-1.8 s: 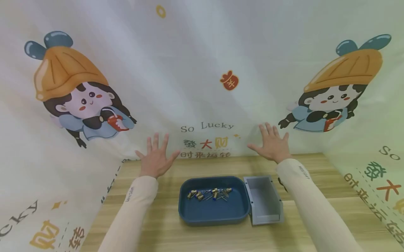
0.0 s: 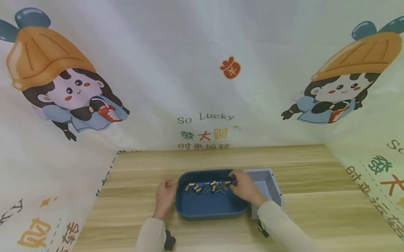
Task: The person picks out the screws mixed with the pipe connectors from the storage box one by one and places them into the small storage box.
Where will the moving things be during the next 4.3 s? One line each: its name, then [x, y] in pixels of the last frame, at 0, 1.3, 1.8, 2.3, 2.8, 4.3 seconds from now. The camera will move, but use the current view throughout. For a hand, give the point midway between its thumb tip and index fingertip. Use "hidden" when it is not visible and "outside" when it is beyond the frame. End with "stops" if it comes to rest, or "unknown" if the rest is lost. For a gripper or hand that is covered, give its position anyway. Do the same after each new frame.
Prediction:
small silver screw: hidden hidden hidden [222, 189] [226, 184] [253, 184]
right hand: [223, 177] [217, 188] [219, 189] [217, 186] [223, 181] [246, 181]

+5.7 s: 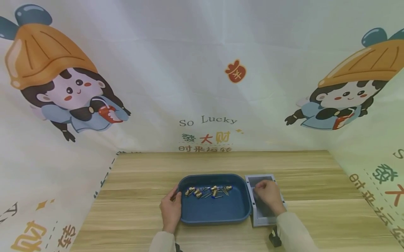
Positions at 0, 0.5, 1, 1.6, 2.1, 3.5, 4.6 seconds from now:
right hand: [248, 184] [243, 177] [233, 176] [222, 183] [218, 187] [219, 191] [218, 186]

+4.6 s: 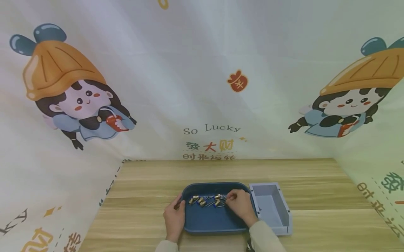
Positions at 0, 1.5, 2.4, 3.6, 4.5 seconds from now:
small silver screw: [225, 198] [252, 191] [258, 196] [259, 203] [259, 205]
right hand: [222, 193] [245, 187] [252, 192] [253, 199] [253, 199]

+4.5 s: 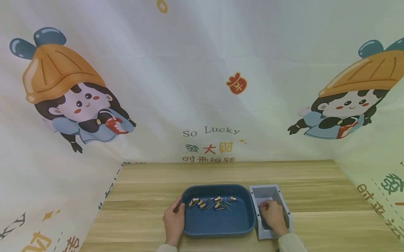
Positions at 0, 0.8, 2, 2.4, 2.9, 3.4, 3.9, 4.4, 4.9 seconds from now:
right hand: [253, 201] [253, 202] [252, 191] [248, 188] [242, 187] [234, 189] [228, 192] [225, 195] [224, 198]

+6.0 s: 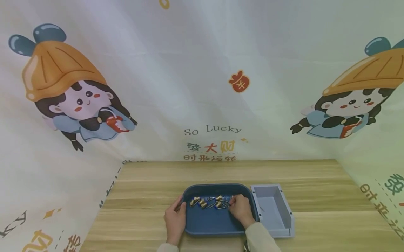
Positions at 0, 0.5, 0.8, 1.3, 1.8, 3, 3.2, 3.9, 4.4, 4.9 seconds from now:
small silver screw: [228, 204] [228, 204] [227, 203] [227, 202] [230, 200] [259, 194] [261, 197] [262, 206] stops
right hand: [223, 200] [224, 201] [223, 201] [223, 199] [226, 196] [252, 191] [255, 194] [256, 202] stops

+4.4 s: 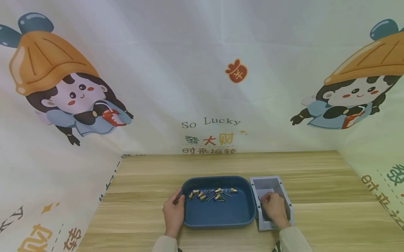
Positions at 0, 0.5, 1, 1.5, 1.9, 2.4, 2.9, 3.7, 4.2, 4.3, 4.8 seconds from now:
right hand: [255, 196] [254, 195] [254, 183] [242, 179] [233, 182] [226, 188] [222, 190] [219, 193] stops

